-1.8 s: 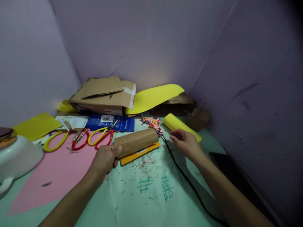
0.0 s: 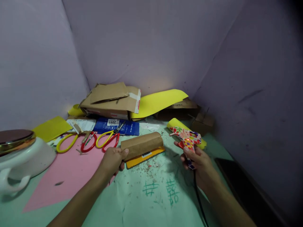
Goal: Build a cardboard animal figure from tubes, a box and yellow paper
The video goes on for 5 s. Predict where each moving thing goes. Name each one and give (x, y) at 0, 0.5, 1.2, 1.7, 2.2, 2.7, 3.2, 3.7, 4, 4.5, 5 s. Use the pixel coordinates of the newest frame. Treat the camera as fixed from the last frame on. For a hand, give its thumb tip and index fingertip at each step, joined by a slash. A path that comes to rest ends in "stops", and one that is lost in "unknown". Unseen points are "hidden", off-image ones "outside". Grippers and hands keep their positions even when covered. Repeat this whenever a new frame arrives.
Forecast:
floral patterned glue gun: (187, 139) (185, 140) (180, 142) (158, 167) (153, 168) (153, 168) (154, 167) (158, 165) (161, 163) (165, 162) (171, 157)
right hand: (182, 146)/(180, 143) (180, 146)/(179, 144) (177, 151)/(175, 147) (160, 178)/(155, 166) (153, 181)/(152, 167) (152, 182)/(152, 172) (154, 181)/(157, 176) (157, 179)/(159, 173) (160, 174)/(161, 171) (165, 171)/(164, 165) (170, 168)/(170, 166)

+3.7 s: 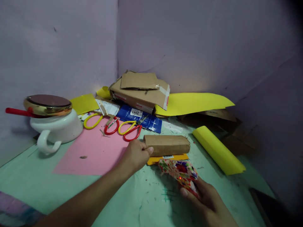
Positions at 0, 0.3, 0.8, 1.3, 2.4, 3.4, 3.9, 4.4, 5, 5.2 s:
floral patterned glue gun: (180, 172) (186, 170) (191, 171) (199, 168) hidden (212, 166) stops
right hand: (179, 186)/(178, 180) (185, 183)/(182, 178) (191, 182)/(186, 173) (198, 180)/(194, 176) unknown

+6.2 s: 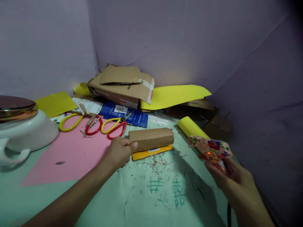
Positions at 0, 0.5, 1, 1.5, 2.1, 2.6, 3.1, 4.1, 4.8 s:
floral patterned glue gun: (212, 149) (163, 166) (160, 162) (150, 163) (158, 162) (154, 165) (196, 145) (185, 138) (185, 138)
right hand: (206, 160)/(205, 154) (162, 178)/(159, 166) (158, 177)/(158, 171) (152, 179)/(152, 176) (156, 175)/(156, 168) (153, 181)/(152, 169) (194, 152)/(193, 152) (175, 140)/(175, 141) (178, 146)/(177, 147)

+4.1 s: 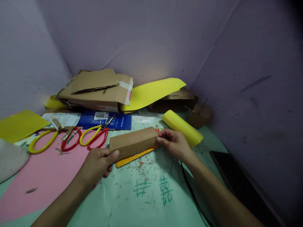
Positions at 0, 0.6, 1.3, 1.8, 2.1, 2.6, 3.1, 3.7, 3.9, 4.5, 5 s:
brown cardboard tube with orange lining: (134, 144) (135, 146) (136, 148) (136, 149) (137, 150) (137, 150) (136, 150) (136, 150) (136, 150) (138, 145) (134, 155)
right hand: (157, 138)/(158, 138) (161, 143)/(161, 144) (161, 146)/(162, 146) (162, 147)/(162, 148) (163, 147)/(163, 147) (164, 148)/(164, 148) (162, 146)/(163, 147) (164, 148)/(163, 148) (166, 149)/(163, 150) (165, 147)/(168, 148) (161, 156)/(165, 154)

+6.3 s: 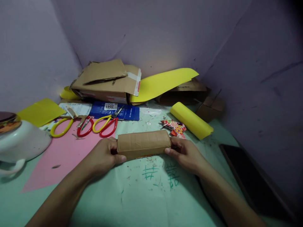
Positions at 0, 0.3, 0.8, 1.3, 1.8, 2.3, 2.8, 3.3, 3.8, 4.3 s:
brown cardboard tube with orange lining: (144, 144) (144, 144) (144, 144) (143, 143) (142, 143) (142, 144) (147, 133) (130, 136) (137, 143) (165, 166)
left hand: (127, 159)/(126, 159) (126, 156)/(124, 158) (126, 156)/(124, 156) (128, 158)/(127, 160) (128, 157)/(126, 160) (128, 158)/(126, 161) (108, 126)/(112, 130) (132, 155)/(133, 125) (147, 178)/(144, 141) (156, 165)/(158, 143)
right hand: (166, 150)/(168, 151) (166, 149)/(169, 151) (166, 149)/(171, 152) (166, 146)/(170, 150) (167, 146)/(170, 148) (166, 147)/(171, 149) (172, 143)/(179, 149) (154, 159)/(155, 163) (158, 182)/(160, 128) (151, 186)/(158, 142)

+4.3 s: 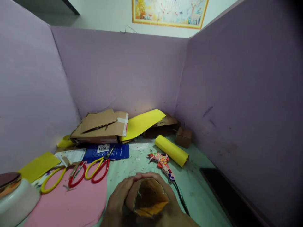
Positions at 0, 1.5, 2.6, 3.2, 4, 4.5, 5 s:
brown cardboard tube with orange lining: (147, 199) (142, 174) (119, 202) (123, 207) (127, 210) (128, 213) (119, 173)
left hand: (141, 200)/(142, 178) (121, 179)/(118, 182) (109, 182)/(105, 199) (118, 187)/(109, 205) (120, 189)/(113, 206) (122, 191)/(112, 208) (93, 174)/(93, 174)
right hand: (137, 221)/(140, 177) (156, 165)/(154, 163) (115, 175)/(117, 178) (118, 190)/(126, 190) (123, 195)/(128, 195) (124, 199)/(124, 199) (145, 147)/(146, 153)

